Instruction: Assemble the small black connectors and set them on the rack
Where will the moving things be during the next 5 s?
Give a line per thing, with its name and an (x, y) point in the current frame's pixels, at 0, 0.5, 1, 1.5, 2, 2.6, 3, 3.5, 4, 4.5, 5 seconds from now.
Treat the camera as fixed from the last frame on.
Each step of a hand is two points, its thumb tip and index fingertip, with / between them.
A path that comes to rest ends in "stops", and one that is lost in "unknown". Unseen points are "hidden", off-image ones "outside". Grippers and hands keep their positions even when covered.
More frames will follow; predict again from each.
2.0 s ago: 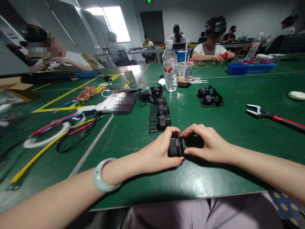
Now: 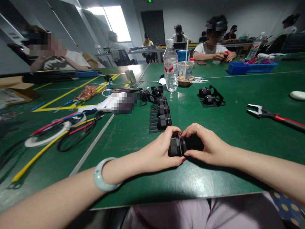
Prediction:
right hand: (188, 156)/(187, 141) (187, 154)/(186, 137) (187, 153)/(186, 137) (189, 154)/(189, 138) (190, 158)/(188, 147) (187, 155)/(188, 142) (187, 153)/(186, 139) (188, 156)/(189, 138) (188, 156)/(188, 142) (186, 155)/(187, 137) (186, 151)/(184, 136)

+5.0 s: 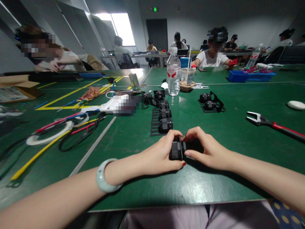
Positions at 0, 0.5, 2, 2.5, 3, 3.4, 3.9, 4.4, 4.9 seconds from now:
right hand: (187, 155)/(185, 140) (190, 162)/(187, 142) (187, 156)/(188, 137) (187, 155)/(187, 139) (190, 161)/(190, 147) (187, 161)/(189, 146) (187, 160)/(188, 142) (187, 158)/(187, 141) (188, 161)/(189, 142)

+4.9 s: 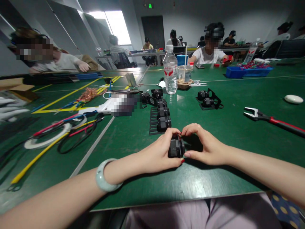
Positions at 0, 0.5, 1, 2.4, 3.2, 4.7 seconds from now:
black connector with bracket and nut: (177, 148) (177, 148) (177, 148) (187, 141) stops
left hand: (182, 161)/(183, 137) (182, 160)/(182, 137) (182, 161)/(181, 137) (192, 154)/(192, 134) (190, 153)/(190, 135) (191, 152)/(191, 134)
right hand: (187, 158)/(187, 139) (186, 158)/(186, 144) (186, 157)/(184, 139) (196, 150)/(192, 134) (194, 151)/(192, 136) (195, 151)/(194, 133)

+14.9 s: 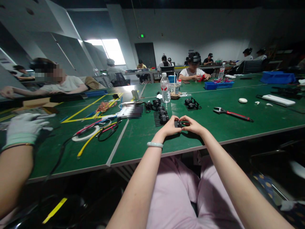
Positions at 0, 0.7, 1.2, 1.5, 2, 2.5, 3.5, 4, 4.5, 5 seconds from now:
right hand: (183, 129)/(180, 121) (182, 128)/(179, 122) (181, 126)/(179, 122) (181, 126)/(179, 122) (181, 125)/(179, 123) (181, 124)/(179, 123) (180, 121)/(180, 126) (183, 120)/(181, 121) (182, 129)/(180, 122) (182, 129)/(179, 122)

